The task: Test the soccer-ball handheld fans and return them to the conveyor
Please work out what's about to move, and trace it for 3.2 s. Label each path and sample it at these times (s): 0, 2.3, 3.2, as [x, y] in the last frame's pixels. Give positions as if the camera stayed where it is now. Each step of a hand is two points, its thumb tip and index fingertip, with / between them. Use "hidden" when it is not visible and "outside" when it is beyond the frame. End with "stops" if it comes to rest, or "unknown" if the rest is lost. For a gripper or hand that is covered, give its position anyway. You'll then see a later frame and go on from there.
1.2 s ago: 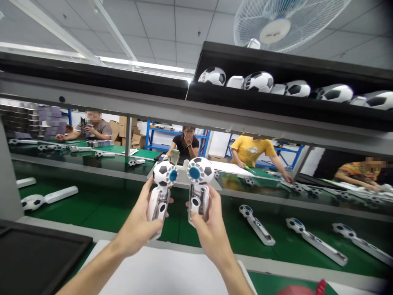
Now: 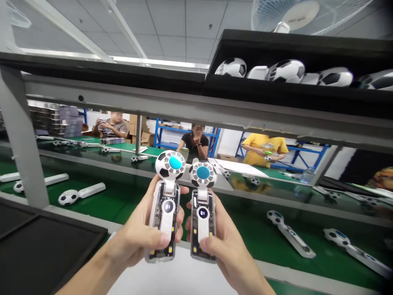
soccer-ball handheld fan: [166, 205] [164, 211] [155, 206]
left hand: [173, 240]/[180, 187] [167, 204]/[166, 203] [151, 206]/[148, 201]

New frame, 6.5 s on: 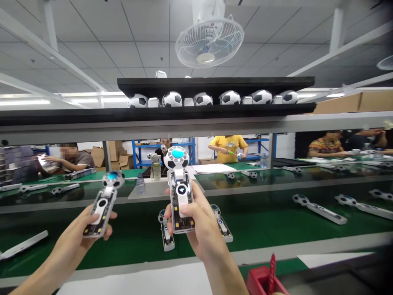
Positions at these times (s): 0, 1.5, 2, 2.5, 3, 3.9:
soccer-ball handheld fan: [103, 205] [87, 213] [84, 212] [61, 225] [55, 246] [131, 226]
soccer-ball handheld fan: [180, 190] [181, 206] [164, 217] [212, 221] stops
left hand: [102, 208]/[109, 203] [103, 224]/[105, 204] [99, 224]/[103, 203] [92, 215]/[96, 216] [106, 233]/[101, 233] [117, 221]/[117, 223]
right hand: [179, 205]/[178, 181] [164, 206]/[172, 200] [162, 228]/[172, 216] [166, 217]/[166, 208] [90, 278]/[103, 243] [133, 236]/[141, 224]

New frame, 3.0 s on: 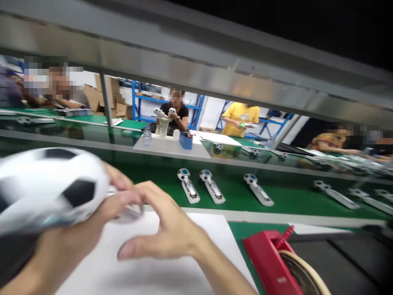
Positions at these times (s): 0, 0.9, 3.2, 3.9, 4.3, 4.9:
soccer-ball handheld fan: [68, 193] [138, 176] [227, 183] stops
soccer-ball handheld fan: outside outside [218, 144] [254, 149] [202, 147] hidden
soccer-ball handheld fan: outside outside hidden [139, 156] [126, 170] [125, 170]
left hand: [136, 184]/[128, 182] [131, 169]/[130, 170] unknown
right hand: [122, 228]/[128, 192] [151, 185]/[155, 175] [212, 156]/[210, 157] [203, 169]/[190, 155] [183, 179]/[182, 150] [172, 186]/[172, 154]

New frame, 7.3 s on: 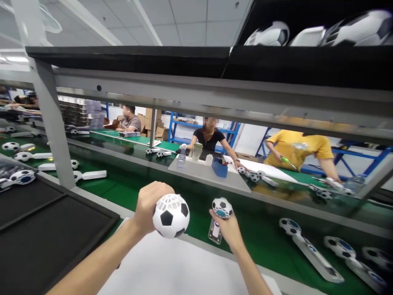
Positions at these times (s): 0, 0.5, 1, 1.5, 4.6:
soccer-ball handheld fan: [169, 213] [171, 199] [171, 202] [179, 199] hidden
soccer-ball handheld fan: [88, 175] [88, 175] [88, 175] [88, 175] [341, 206]
soccer-ball handheld fan: [58, 166] [58, 166] [58, 166] [58, 166] [139, 182]
left hand: [177, 201]/[173, 202] [190, 202]/[181, 198] [186, 197]/[179, 199] [187, 198]/[183, 193] [141, 188]/[139, 186]
right hand: [214, 208]/[219, 203] [192, 220]/[190, 206] [172, 234]/[169, 218] [177, 221]/[183, 200] [255, 195]/[239, 195]

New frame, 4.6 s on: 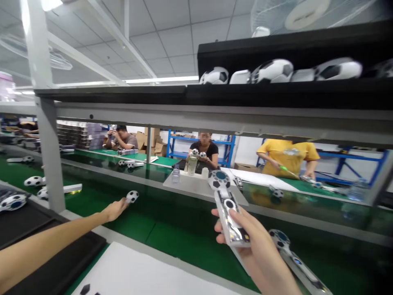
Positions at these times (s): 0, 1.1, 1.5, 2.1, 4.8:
soccer-ball handheld fan: [228, 208] [205, 219] [200, 221] [211, 218] hidden
soccer-ball handheld fan: [127, 202] hidden hidden hidden [136, 211]
left hand: [132, 208]/[130, 206] [164, 235]/[167, 199] [165, 248]/[167, 199] [158, 263]/[172, 215] [158, 209]/[154, 207]
right hand: [227, 208]/[217, 208] [201, 242]/[202, 200] [192, 241]/[200, 199] [197, 237]/[210, 197] unknown

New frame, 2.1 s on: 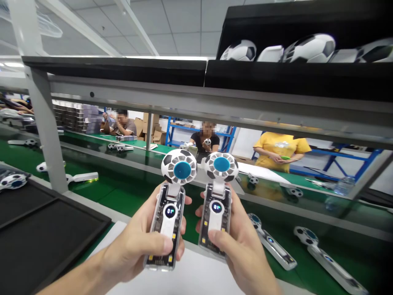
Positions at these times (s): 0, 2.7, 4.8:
soccer-ball handheld fan: [217, 203] hidden [171, 209]
soccer-ball handheld fan: [171, 209] [150, 197] hidden
left hand: [176, 242]/[184, 199] [162, 194]/[157, 191] unknown

